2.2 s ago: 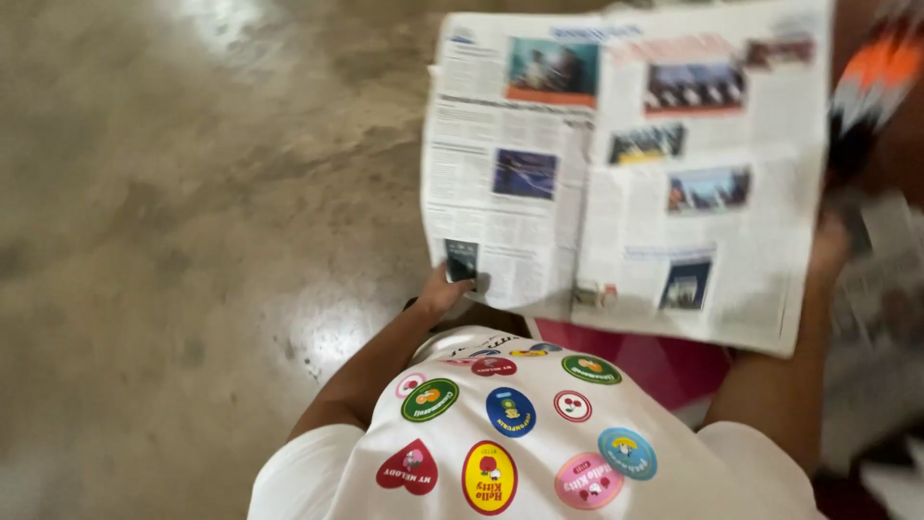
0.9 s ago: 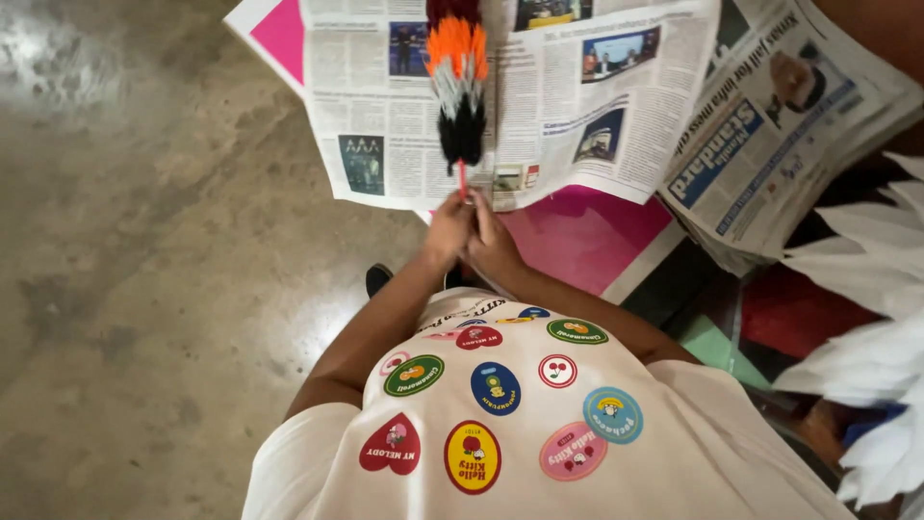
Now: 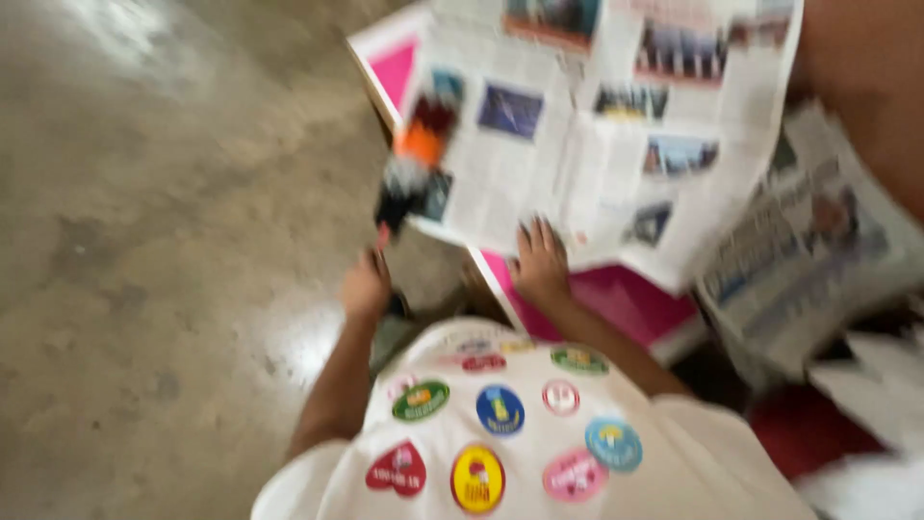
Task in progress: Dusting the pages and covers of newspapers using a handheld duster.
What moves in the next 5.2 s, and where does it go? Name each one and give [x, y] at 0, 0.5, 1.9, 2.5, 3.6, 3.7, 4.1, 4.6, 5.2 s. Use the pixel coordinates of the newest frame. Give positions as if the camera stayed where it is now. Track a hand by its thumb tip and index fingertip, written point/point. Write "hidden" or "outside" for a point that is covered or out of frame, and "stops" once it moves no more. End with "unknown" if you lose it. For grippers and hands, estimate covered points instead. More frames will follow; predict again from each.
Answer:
multicolored feather duster with red handle: [409, 173] [361, 318] [422, 100] [581, 167] [584, 125] [623, 123] [602, 128] [553, 209] [543, 213]
Manila Standard newspaper with PBBM headline: [585, 116] [628, 147] [560, 168] [578, 177] [493, 165] [493, 165] [489, 152] [495, 143] [485, 146]
left hand: [378, 260]/[373, 266] [338, 359]/[335, 364] [395, 189]/[396, 189] [447, 198]/[401, 175] [345, 162]/[332, 151] [343, 166]/[328, 160] [332, 155]/[319, 143] [354, 123]/[344, 102] [326, 135]/[322, 122]
right hand: [511, 264]/[522, 229] [504, 256]/[508, 219] [501, 286]/[517, 247] [569, 262]/[563, 256] [617, 228]/[608, 193] [628, 224]/[628, 190] [611, 217]/[611, 190] [582, 320]/[580, 290] [597, 320]/[594, 285]

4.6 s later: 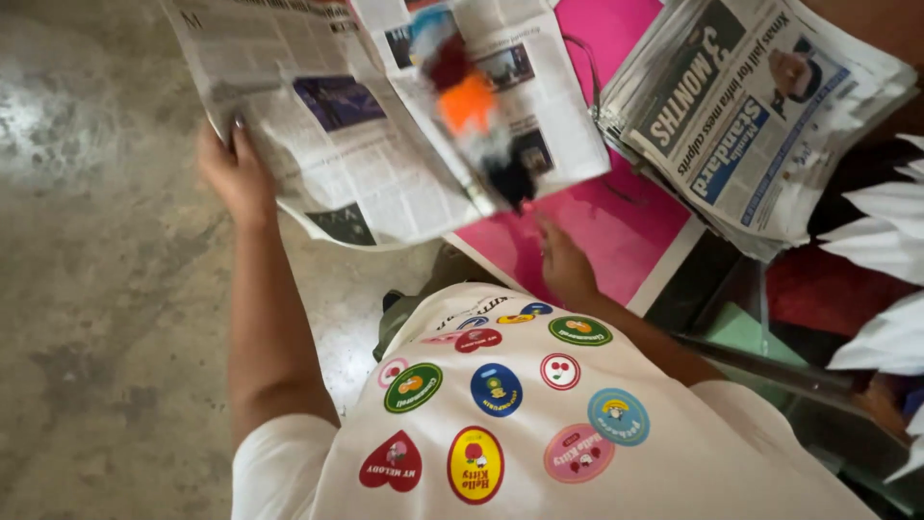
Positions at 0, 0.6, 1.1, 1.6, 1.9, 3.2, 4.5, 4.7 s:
multicolored feather duster with red handle: [485, 142] [480, 150] [622, 40] [744, 53] [744, 53] hidden hidden hidden
Manila Standard newspaper with PBBM headline: [397, 94] [389, 102] [377, 103] [368, 97] [360, 87] [505, 113] [488, 100] [498, 84]
left hand: [237, 126]/[217, 106] [215, 148]/[205, 136] [207, 158]/[197, 144] [216, 146]/[207, 137] [238, 159]/[236, 158] [333, 150]/[325, 153] [317, 163]/[314, 161] [316, 134]/[313, 131]
right hand: [548, 243]/[537, 215] [566, 238]/[552, 204] [646, 186]/[648, 140] [689, 134]/[698, 101] [538, 95]/[554, 58] outside outside outside

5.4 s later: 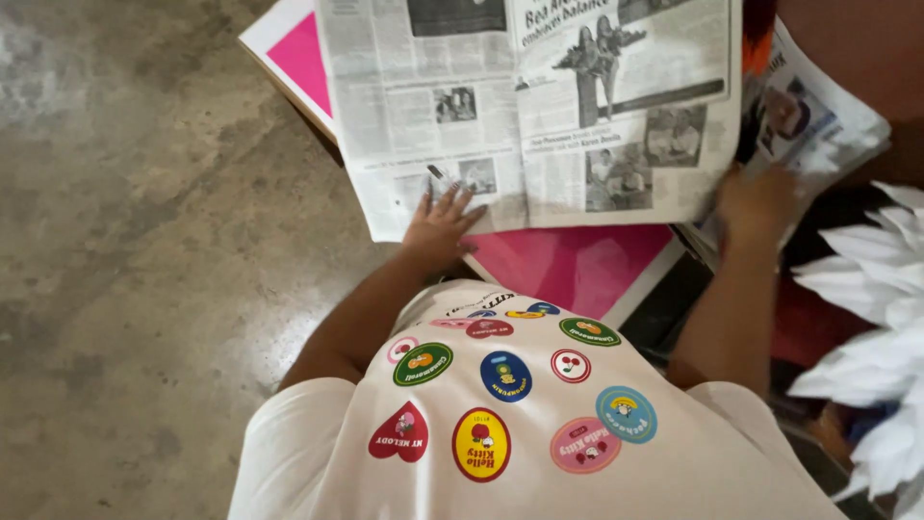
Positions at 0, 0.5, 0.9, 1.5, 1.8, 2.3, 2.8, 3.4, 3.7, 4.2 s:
multicolored feather duster with red handle: [754, 79] [810, 70] [547, 15] [431, 133] [435, 122] [452, 125] [459, 130] [374, 116] [417, 138] [426, 99]
Manila Standard newspaper with PBBM headline: [520, 84] [504, 76] [504, 76] [500, 38] [499, 30] [503, 28] [510, 43] [511, 78] [513, 83] [507, 78]
left hand: [476, 243]/[484, 202] [469, 229]/[475, 195] [458, 223]/[445, 184] [378, 245]/[377, 239] [384, 239]/[382, 234] [390, 237]/[388, 230] [394, 238]/[390, 236] [346, 239]/[342, 235] [352, 238]/[350, 236] [330, 177]/[328, 177]
right hand: [737, 159]/[763, 158] [744, 185]/[746, 175] [451, 182]/[455, 167] [454, 170]/[455, 140] [456, 167]/[462, 142] [459, 167]/[470, 148] [451, 174]/[467, 151] [471, 190]/[474, 157] [476, 201]/[480, 169] [475, 226]/[473, 191]

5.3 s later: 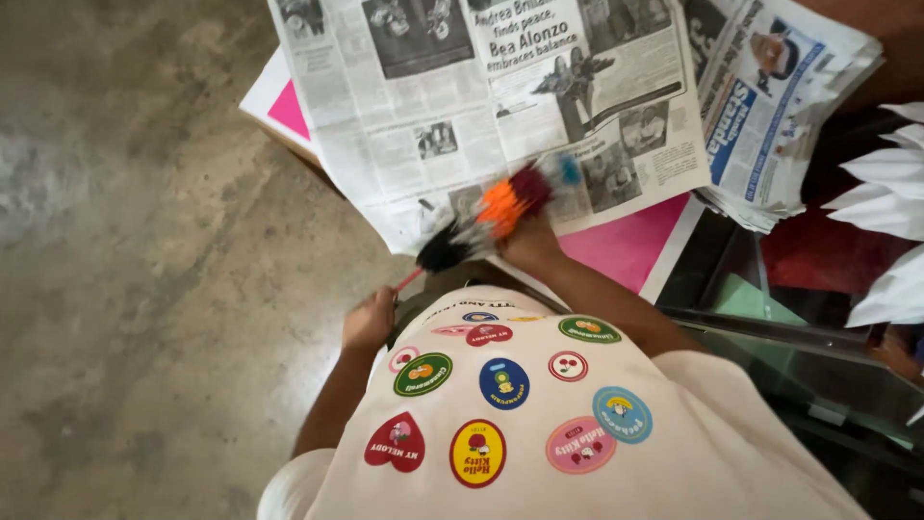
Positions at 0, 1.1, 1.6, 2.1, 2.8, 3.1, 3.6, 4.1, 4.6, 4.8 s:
multicolored feather duster with red handle: [476, 228] [598, 116] [483, 56] [439, 6] [403, 131] [538, 150] [558, 87] outside outside outside
Manila Standard newspaper with PBBM headline: [494, 94] [490, 86] [424, 116] [384, 138] [381, 139] [375, 140] [369, 134] [417, 113] [393, 136] [391, 61]
left hand: [385, 294]/[381, 291] [357, 156]/[322, 164] [275, 170]/[240, 161] [241, 216]/[218, 215] [238, 230]/[202, 221] [214, 208]/[183, 203] [263, 111]/[246, 97] [415, 182]/[351, 176] [340, 221]/[330, 206] [407, 175]/[381, 136]
right hand: [490, 236]/[496, 217] [617, 235]/[605, 232] [545, 184]/[541, 147] [495, 130]/[481, 96] [519, 200]/[504, 183] [581, 259]/[575, 225] [592, 209]/[593, 175] [636, 116]/[649, 76] [528, 113]/[531, 68] [470, 65]/[465, 40]

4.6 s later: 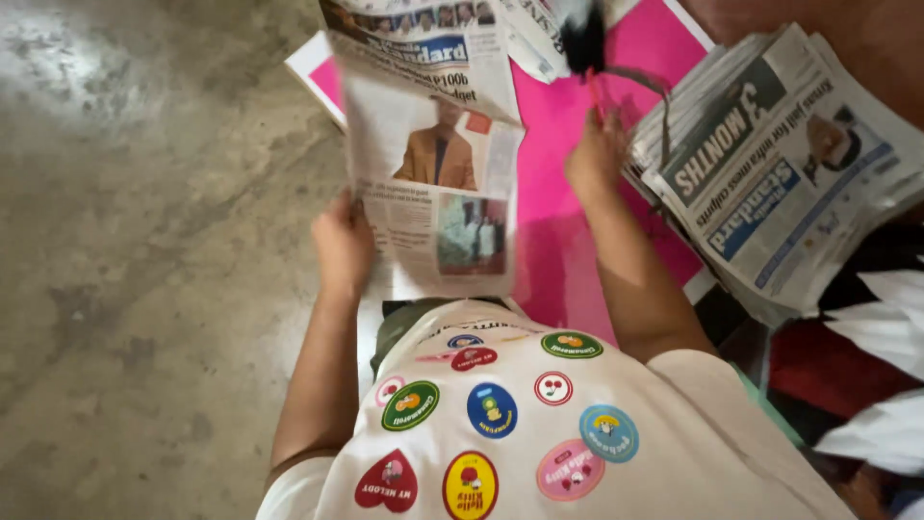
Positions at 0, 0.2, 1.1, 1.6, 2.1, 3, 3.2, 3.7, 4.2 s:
multicolored feather duster with red handle: [579, 17] [580, 34] [580, 34] [574, 81] [575, 185] [403, 128] [470, 40] [592, 35] [560, 22]
Manila Standard newspaper with PBBM headline: [433, 144] [446, 74] [483, 144] [468, 149] [457, 152] [456, 137] [461, 148] [453, 172] [387, 129]
left hand: [365, 214]/[359, 198] [436, 185]/[420, 142] [461, 264]/[445, 226] [442, 259]/[427, 245] [459, 263]/[446, 255] [465, 275]/[459, 266] [454, 283]/[453, 272] [368, 207]/[382, 191] [344, 201]/[324, 205]
right hand: [570, 149]/[582, 107] [521, 93]/[523, 68] [607, 104]/[614, 87] [600, 194]/[603, 186] [601, 288]/[598, 264] [514, 165]/[492, 145] [537, 131]/[528, 101] [597, 129]/[593, 95] [519, 263]/[516, 237]

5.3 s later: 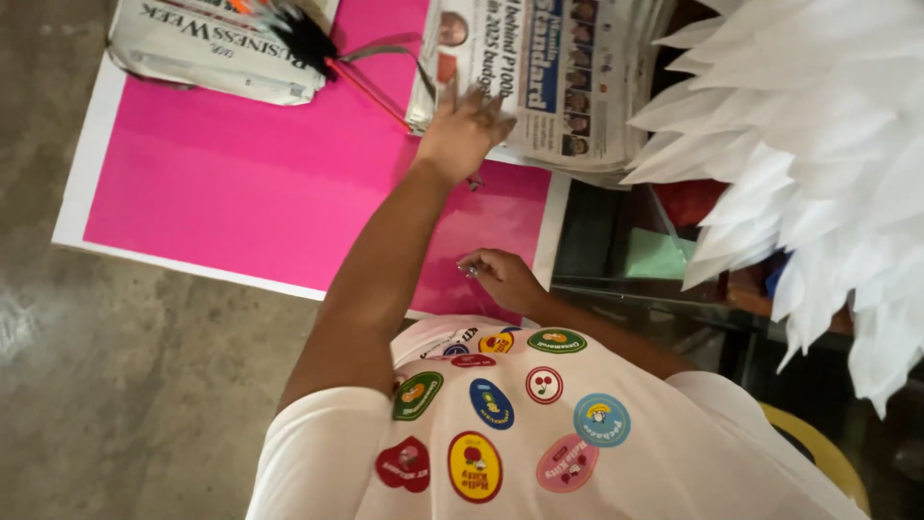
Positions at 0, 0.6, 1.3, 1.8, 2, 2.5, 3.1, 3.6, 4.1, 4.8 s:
multicolored feather duster with red handle: [286, 22] [286, 22] [286, 22] outside outside outside outside outside outside [415, 43]
Manila Standard newspaper with PBBM headline: [527, 72] [575, 7] stops
BusinessWeek newspaper: [217, 32] [217, 32] [217, 32] [217, 32] [217, 32] [228, 25] [210, 115] [275, 169] [299, 219] [354, 172]
left hand: [484, 145]/[507, 117] [434, 231]/[436, 226] [298, 233]/[292, 232] [265, 213]/[223, 190] [272, 215]/[231, 195] [260, 216]/[217, 194] [302, 225]/[238, 218] [344, 226]/[314, 232] [323, 302]/[303, 287] [350, 262]/[357, 264]
right hand: [477, 276]/[461, 265] [438, 272]/[431, 265] [355, 98]/[352, 71] [400, 101]/[396, 71] [407, 129]/[408, 78] [300, 56]/[290, 24] [285, 170]/[297, 170] [344, 149]/[341, 146] [465, 151]/[459, 144] [474, 163]/[471, 158]

